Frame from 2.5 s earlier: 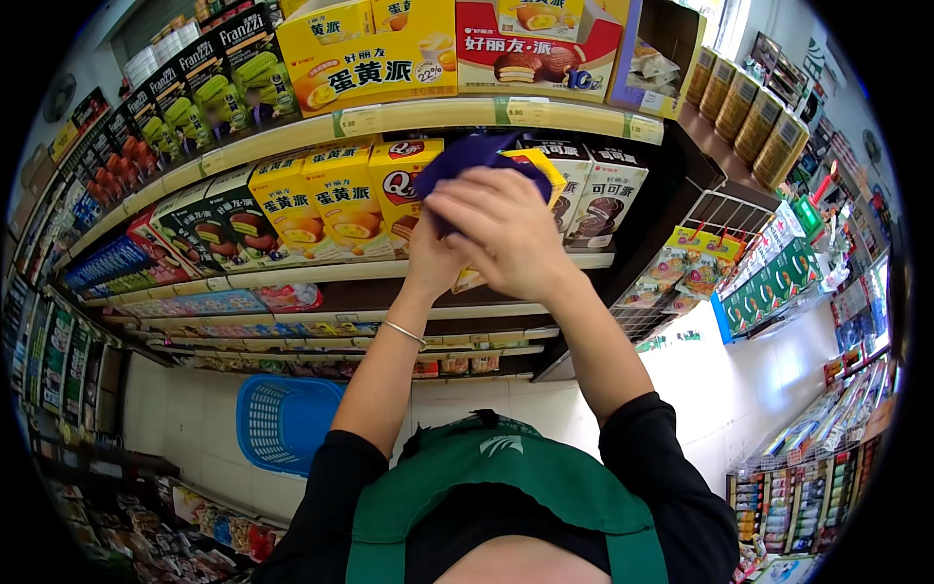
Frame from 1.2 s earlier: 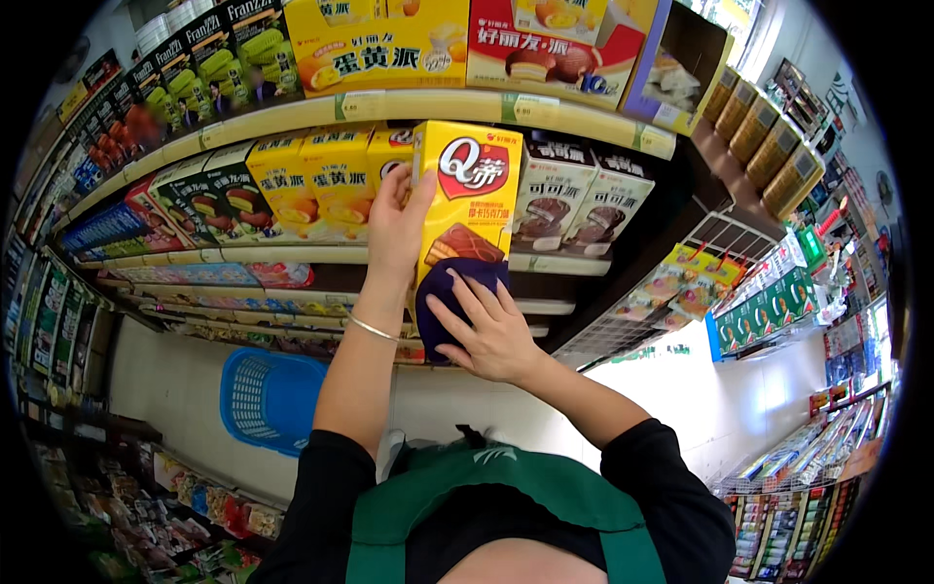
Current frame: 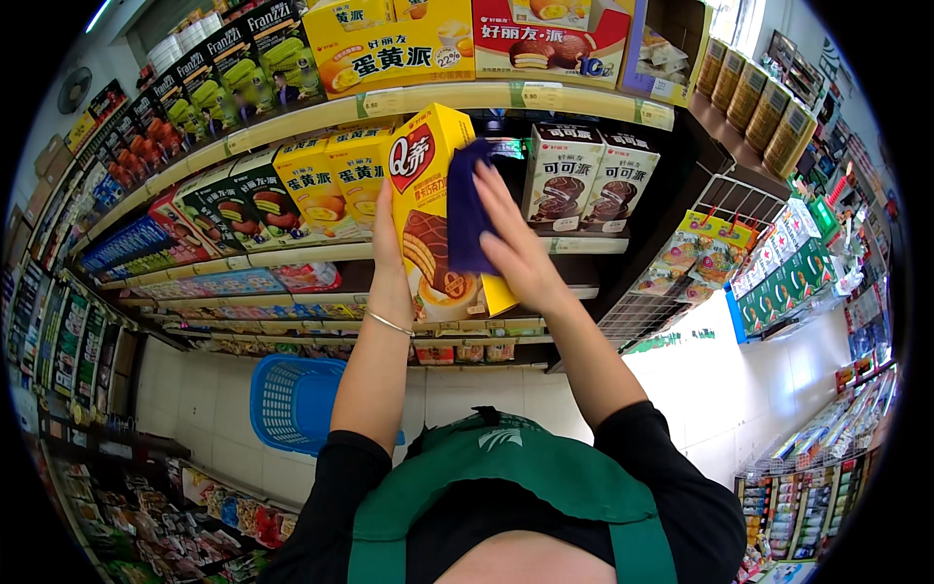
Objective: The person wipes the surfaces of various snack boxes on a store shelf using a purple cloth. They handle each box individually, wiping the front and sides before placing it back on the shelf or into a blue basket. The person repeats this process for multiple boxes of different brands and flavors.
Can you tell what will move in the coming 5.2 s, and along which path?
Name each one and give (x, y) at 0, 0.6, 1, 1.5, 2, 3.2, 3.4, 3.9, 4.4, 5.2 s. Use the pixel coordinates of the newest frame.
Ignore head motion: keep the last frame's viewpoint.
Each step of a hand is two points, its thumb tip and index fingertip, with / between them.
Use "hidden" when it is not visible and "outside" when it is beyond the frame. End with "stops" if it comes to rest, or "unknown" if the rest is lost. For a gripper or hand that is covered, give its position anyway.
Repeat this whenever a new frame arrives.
purple cloth: (467, 212) (481, 176) (529, 199) (530, 234) (494, 252) (479, 249) (528, 228) (547, 159) (529, 215) (575, 221)
yellow Q chocolate cake box: (442, 216) (487, 247) (485, 254) (470, 220) (468, 209) (457, 203) (456, 216) (538, 239) (496, 225) (522, 216)
left hand: (387, 178)/(428, 162) (484, 228)/(452, 179) (483, 234)/(457, 186) (416, 190)/(441, 174) (439, 194)/(472, 175) (399, 194)/(451, 170) (395, 199)/(435, 176) (533, 268)/(509, 200) (492, 202)/(455, 171) (493, 212)/(504, 201)
right hand: (483, 241)/(473, 181) (492, 189)/(481, 148) (505, 155)/(484, 153) (506, 251)/(514, 194) (479, 288)/(500, 210) (504, 298)/(475, 274) (547, 246)/(540, 208) (562, 150)/(542, 139) (559, 218)/(547, 215) (560, 212)/(542, 202)

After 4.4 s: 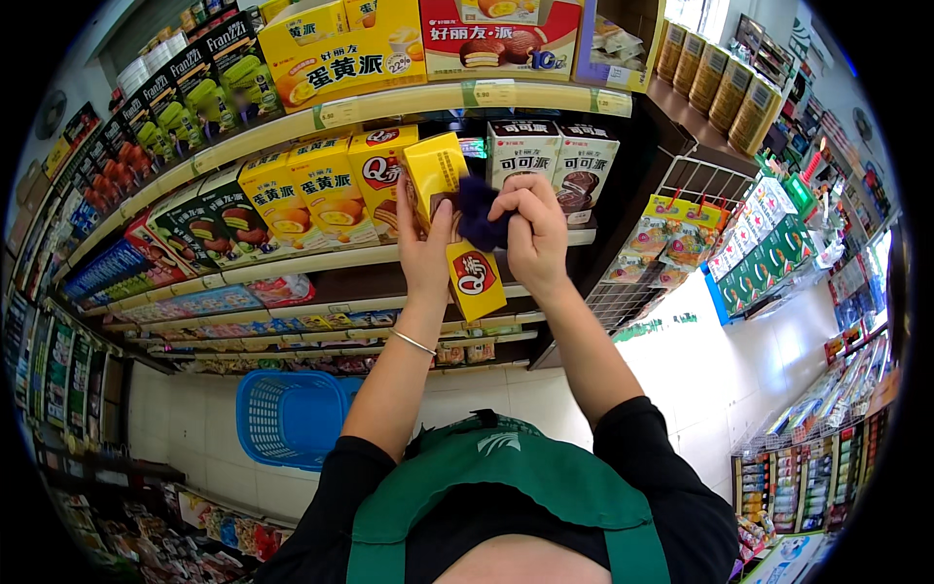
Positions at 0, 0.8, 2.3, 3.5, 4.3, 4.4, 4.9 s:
purple cloth: (480, 213) (532, 215) (539, 235) (290, 378) hidden hidden hidden
yellow Q chocolate cake box: (452, 226) (478, 215) (477, 217) (275, 397) (283, 428) stops
left hand: (445, 204)/(408, 177) (448, 214)/(460, 202) (461, 254)/(428, 193) (280, 414)/(254, 404) (293, 437)/(267, 439) (295, 439)/(265, 437) (296, 426)/(263, 422)
right hand: (510, 213)/(497, 211) (516, 208)/(499, 199) (510, 209)/(506, 168) (295, 394)/(275, 371) (297, 416)/(273, 405) (294, 414)/(272, 407) (299, 413)/(269, 397)

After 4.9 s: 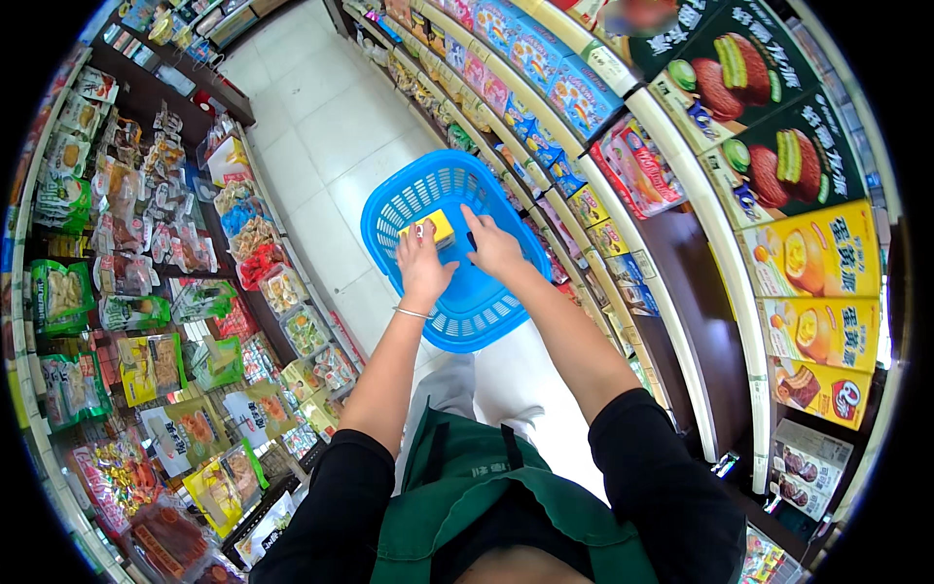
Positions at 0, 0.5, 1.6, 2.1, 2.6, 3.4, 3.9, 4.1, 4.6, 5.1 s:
purple cloth: hidden (711, 309) (799, 463) (815, 511) (836, 435) (840, 443) (845, 449) (824, 478) (776, 459) (729, 439)
yellow Q chocolate cake box: (820, 391) (820, 391) (818, 403) (804, 435) (760, 441) (757, 433) (740, 455) (738, 472) (774, 422) (818, 412)
left hand: (453, 265)/(426, 220) (701, 293)/(723, 257) (800, 426)/(831, 372) (787, 462)/(818, 412) (812, 408)/(802, 395) (813, 379)/(817, 388) (807, 405)/(810, 416) (804, 424)/(803, 439) (816, 372)/(821, 372) (830, 421)/(850, 354)
right hand: (472, 259)/(465, 207) (696, 311)/(728, 273) (810, 451)/(838, 423) (811, 472)/(839, 459) (815, 435)/(847, 435) (828, 464)/(849, 432) (821, 472)/(839, 453) (838, 479)/(830, 465) (771, 424)/(772, 396) (770, 435)/(769, 412)

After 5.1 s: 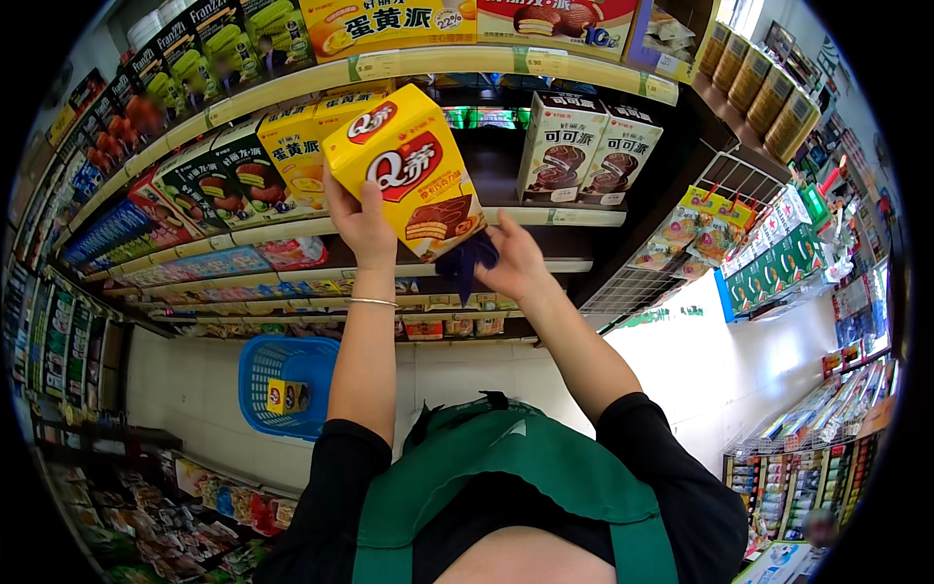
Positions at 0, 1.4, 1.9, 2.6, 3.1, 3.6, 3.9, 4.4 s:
purple cloth: (467, 263) (512, 230) (520, 232) (445, 251) (309, 336) (307, 382) hidden hidden
yellow Q chocolate cake box: (409, 175) (444, 208) (458, 208) (381, 245) (264, 349) (293, 401) (301, 404) (300, 405)
left hand: (364, 181)/(338, 153) (402, 183)/(390, 156) (432, 192)/(404, 156) (368, 254)/(331, 215) (275, 367)/(240, 357) (307, 414)/(282, 415) (313, 417)/(292, 418) (316, 415)/(288, 418)
right hand: (495, 212)/(459, 214) (490, 180)/(473, 171) (485, 197)/(495, 139) (409, 241)/(404, 182) (290, 343)/(259, 303) (313, 389)/(289, 377) (319, 391)/(298, 381) (319, 396)/(299, 381)

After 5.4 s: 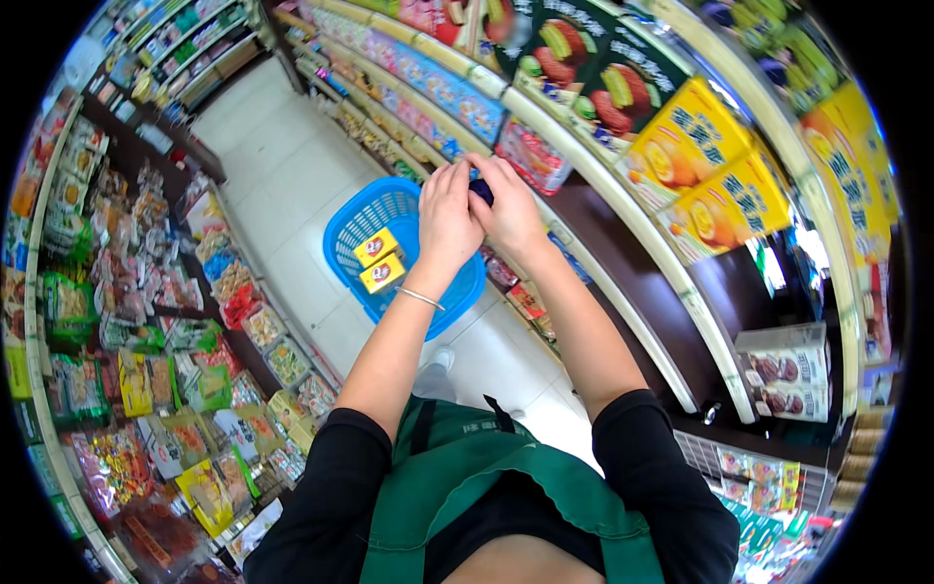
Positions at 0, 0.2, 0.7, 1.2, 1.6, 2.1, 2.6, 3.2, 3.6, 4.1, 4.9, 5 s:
purple cloth: (480, 190) (576, 200) (741, 318) (770, 387) (817, 414) (801, 388) (729, 363) (817, 346) (782, 377) (816, 319) (750, 390) (750, 391)
white cocoa pie box: (784, 358) (784, 358) (784, 358) (789, 342) (791, 353) (771, 372) (776, 328) (751, 381) (751, 329) (747, 384) (730, 344) (731, 346)
left hand: (474, 198)/(465, 162) (563, 204)/(564, 164) (727, 311)/(751, 285) (781, 337)/(792, 292) (772, 362)/(789, 321) (765, 367)/(776, 325) (790, 271)/(773, 273) (776, 315)/(775, 323) (756, 259)/(773, 292) (764, 316)/(776, 341) (746, 320)/(759, 336) (746, 319)/(759, 334)
right hand: (470, 196)/(471, 157) (561, 203)/(574, 160) (735, 308)/(761, 291) (783, 371)/(793, 370) (819, 404)/(830, 405) (821, 371)/(826, 359) (689, 385)/(733, 356) (831, 352)/(834, 325) (753, 416)/(777, 382) (819, 350)/(811, 326) (691, 404)/(758, 370) (700, 402)/(760, 370)

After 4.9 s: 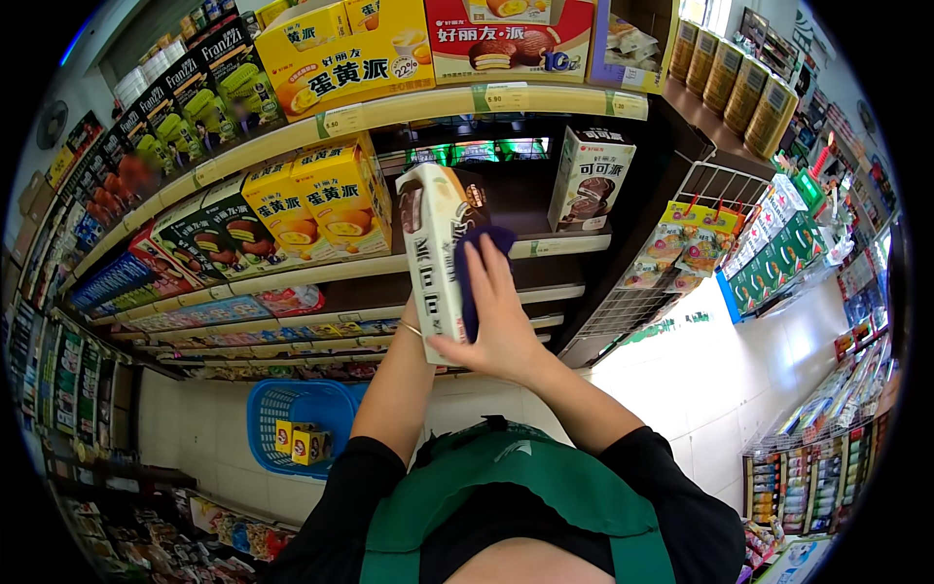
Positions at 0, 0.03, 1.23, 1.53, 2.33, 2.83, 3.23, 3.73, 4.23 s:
purple cloth: (482, 263) (486, 263) (494, 168) (515, 161) (524, 225) (510, 280) (503, 256) (492, 203) (492, 196)
white cocoa pie box: (442, 260) (445, 260) (480, 261) (484, 246) (457, 204) (496, 177) (485, 167) (469, 151) (468, 149)
left hand: (446, 227)/(469, 219) (446, 226)/(469, 217) (430, 241)/(474, 235) (443, 233)/(460, 219) (450, 218)/(421, 199) (488, 248)/(475, 202) (485, 240)/(476, 193) (469, 226)/(453, 201) (469, 227)/(456, 206)
right hand: (440, 335)/(465, 247) (446, 326)/(475, 241) (480, 183)/(491, 164) (500, 163)/(514, 156) (517, 231)/(521, 207) (481, 222)/(503, 193) (474, 196)/(504, 177) (473, 146)/(488, 130) (479, 168)/(511, 137)

